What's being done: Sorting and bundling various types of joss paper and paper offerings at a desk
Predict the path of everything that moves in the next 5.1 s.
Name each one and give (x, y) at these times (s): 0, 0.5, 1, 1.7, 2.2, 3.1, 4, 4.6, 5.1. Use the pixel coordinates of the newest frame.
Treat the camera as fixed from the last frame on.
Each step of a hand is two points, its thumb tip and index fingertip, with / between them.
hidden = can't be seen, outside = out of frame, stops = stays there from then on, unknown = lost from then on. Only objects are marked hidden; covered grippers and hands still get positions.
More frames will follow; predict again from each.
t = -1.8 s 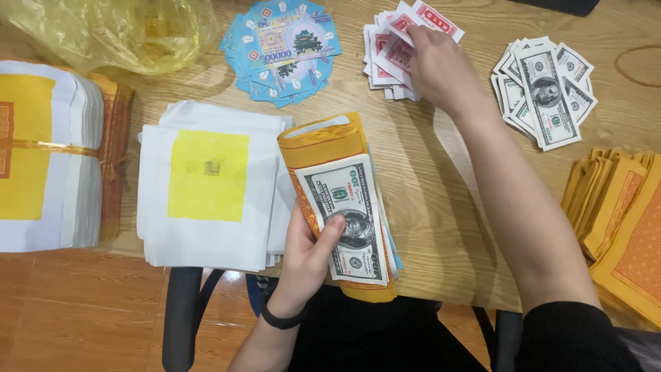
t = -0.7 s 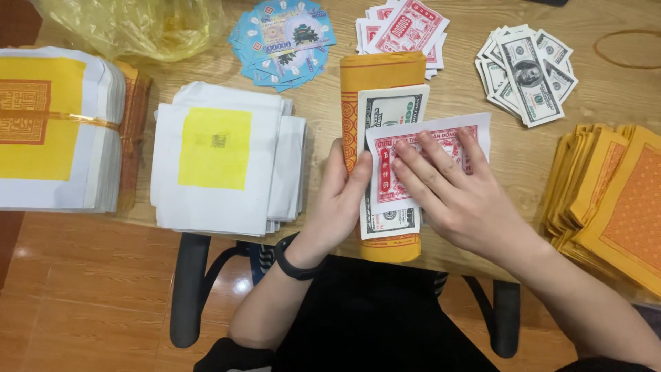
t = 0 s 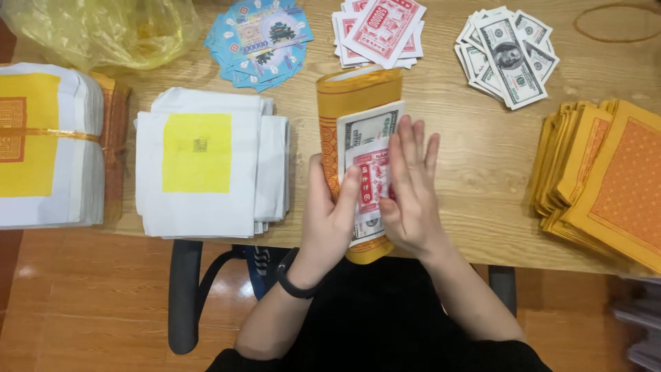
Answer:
folded orange joss paper bundle with banknotes: (362, 163) (396, 184) (323, 174) (93, 293) (221, 235) (348, 202) (428, 186) (407, 145) (414, 137)
red and white joss banknote: (374, 178) (392, 209) (327, 199) (141, 299) (211, 273) (367, 224) (428, 216) (427, 172) (424, 123)
yellow plastic bag: (108, 27) (108, 27) (108, 27) (113, 24) (114, 33) (152, 17) stops
left hand: (352, 169)/(350, 154) (373, 195)/(368, 155) (304, 194)/(300, 166) (29, 345)/(114, 278) (202, 253)/(207, 225) (332, 207)/(342, 180) (413, 208)/(416, 184) (445, 192)/(424, 189) (391, 164)/(419, 110)
right hand: (384, 204)/(392, 135) (413, 193)/(405, 172) (341, 193)/(344, 154) (166, 32)/(161, 42) (141, 25)/(146, 24) (376, 201)/(370, 198) (430, 207)/(430, 192) (418, 179)/(429, 178) (421, 145)/(416, 137)

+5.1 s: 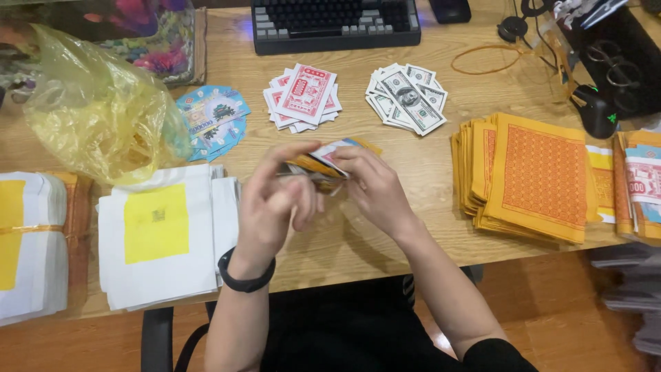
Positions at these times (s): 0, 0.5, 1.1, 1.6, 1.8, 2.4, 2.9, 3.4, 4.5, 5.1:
folded orange joss paper bundle with banknotes: (325, 165) (359, 148) (351, 143) (367, 144) (399, 143) outside (632, 182) stops
red and white joss banknote: (328, 153) (353, 164) (351, 161) (370, 164) (401, 163) outside (625, 182) stops
thin rubber band: hidden (351, 162) (350, 156) (368, 165) (398, 163) hidden hidden hidden hidden hidden
green plastic tumbler: hidden hidden hidden outside outside outside outside outside (404, 220) (463, 211)
left hand: (297, 185)/(315, 143) (306, 164)/(297, 134) (317, 170)/(309, 140) (340, 171)/(328, 161) (371, 180)/(361, 160) (380, 237)/(384, 219) (380, 247)/(386, 232) (382, 247)/(387, 232) (368, 264)/(372, 232) (343, 277)/(357, 247)
right hand: (342, 173)/(333, 166) (358, 145)/(363, 132) (371, 151)/(370, 144) (403, 159)/(391, 165) (421, 173)/(421, 161) (660, 177)/outside outside outside (506, 259)/(478, 213) (575, 260)/(515, 192)

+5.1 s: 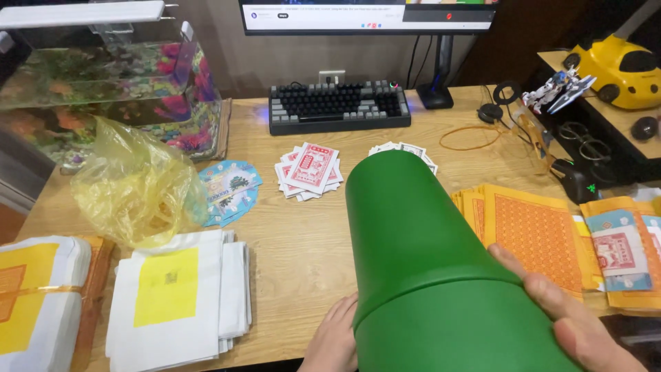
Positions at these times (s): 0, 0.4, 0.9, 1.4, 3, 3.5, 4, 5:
green plastic tumbler: (434, 274) (459, 266) (484, 270) (443, 261) hidden hidden hidden hidden
orange patterned joss paper sheet: (532, 236) (532, 236) (532, 236) (532, 236) (532, 236) (532, 236) (532, 236) (494, 227)
left hand: (348, 347)/(361, 314) (375, 338)/(380, 303) (380, 336)/(379, 301) (370, 335)/(376, 307) (383, 317)/(387, 304) (378, 316)/(382, 304) (379, 322)/(383, 307) (372, 330)/(382, 317)
right hand: (558, 324)/(502, 259) (585, 327)/(530, 258) (603, 332)/(564, 271) (580, 336)/(541, 287) unknown

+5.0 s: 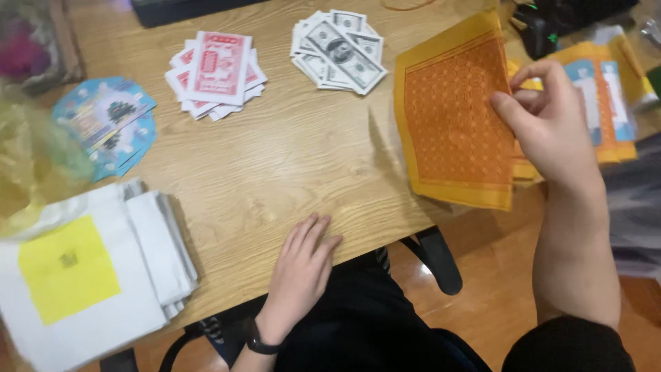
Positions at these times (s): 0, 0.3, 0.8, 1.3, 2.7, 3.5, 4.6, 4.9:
orange patterned joss paper sheet: (456, 116) (340, 140) (257, 199) (257, 199) (319, 233) (320, 240) (296, 153) (289, 135)
white joss paper sheets with yellow square: (72, 277) (72, 277) (72, 277) (74, 270) (305, 167) (303, 174) (312, 133) (306, 109)
left hand: (331, 255)/(339, 239) (295, 283)/(299, 266) (152, 274)/(93, 270) (89, 307)/(85, 297) (264, 195)/(252, 175) (271, 201)/(272, 196) (263, 204)/(237, 168) (243, 190)/(247, 173)
right hand: (499, 93)/(519, 88) (377, 112)/(388, 101) (238, 218)/(235, 213) (125, 256)/(127, 260) (336, 156)/(331, 144) (282, 131)/(284, 110) (309, 102)/(313, 102) (349, 78)/(329, 64)

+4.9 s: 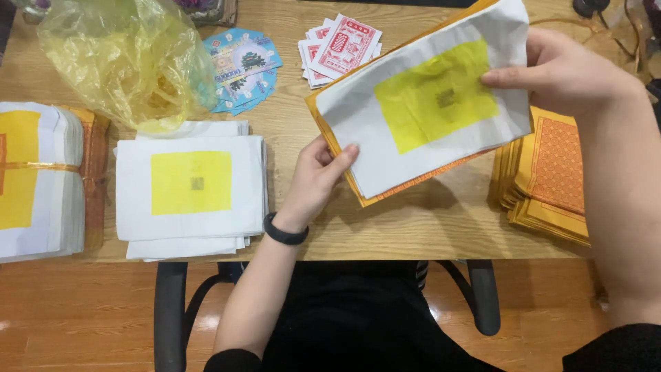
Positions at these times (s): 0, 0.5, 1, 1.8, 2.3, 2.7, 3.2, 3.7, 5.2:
orange patterned joss paper sheet: (426, 114) (448, 183) (408, 217) (315, 137) (314, 152) (318, 155) (327, 143) (283, 126) (156, 189)
white joss paper sheets with yellow square: (429, 101) (471, 199) (440, 221) (360, 157) (360, 181) (363, 188) hidden hidden (238, 201)
imitation hundred-dollar notes: (459, 68) (459, 68) (459, 68) (459, 68) (452, 68) (450, 62) (428, 42) (312, 118) (174, 199)
blue imitation banknotes: (245, 61) (245, 61) (245, 61) (245, 61) (245, 61) (245, 61) (245, 61) (245, 61) (209, 105)
left hand: (354, 152)/(357, 141) (352, 208)/(371, 191) (392, 190)/(408, 189) (307, 114)/(316, 119) (302, 142)/(309, 140) (308, 143)/(314, 140) (318, 132)/(319, 129) (307, 133)/(309, 138) (161, 192)/(150, 166)
right hand: (489, 84)/(469, 67) (503, 130)/(484, 128) (417, 118)/(377, 101) (341, 196)/(345, 159) (454, 63)/(457, 59) (442, 73)/(452, 60) (435, 69)/(425, 69) (318, 159)/(318, 134) (223, 97)/(228, 101)

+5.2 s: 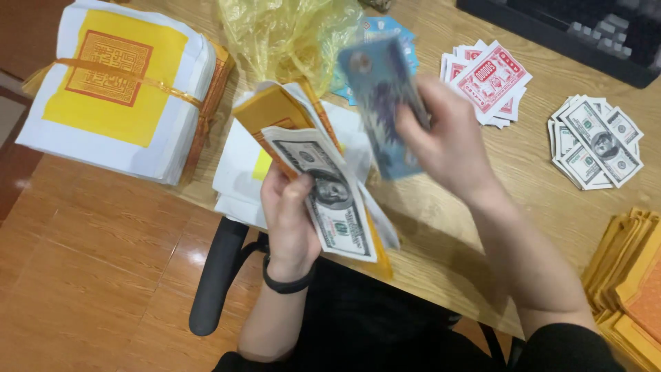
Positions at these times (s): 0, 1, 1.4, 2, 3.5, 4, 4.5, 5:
orange patterned joss paper sheet: (310, 176) (344, 169) (351, 168) (369, 179) (459, 198) (464, 208) (469, 204) (479, 225)
white joss paper sheets with yellow square: (377, 217) (404, 208) (335, 99) (422, 218) (468, 123) (511, 257) (510, 264) hidden
imitation hundred-dollar notes: (324, 193) (378, 206) (396, 190) (406, 188) (554, 220) (538, 259) (537, 252) (548, 267)
blue imitation banknotes: (382, 105) (384, 130) (387, 134) (403, 138) hidden (511, 194) (518, 162) hidden
red and white joss banknote: (491, 81) (491, 81) (481, 83) (501, 74) (499, 216) (541, 200) (534, 219) (549, 243)
left hand: (308, 177)/(301, 144) (342, 189)/(324, 147) (351, 187)/(335, 148) (369, 187)/(354, 151) (460, 210)/(442, 175) (457, 206)/(450, 173) (465, 200)/(463, 173) (478, 212)/(480, 194)
right hand: (403, 105)/(406, 110) (417, 139)/(407, 96) (498, 92)/(463, 65) (507, 83)/(527, 75) (533, 210)/(580, 191) (540, 217)/(550, 194) (529, 233)/(548, 208) (526, 246)/(540, 222)

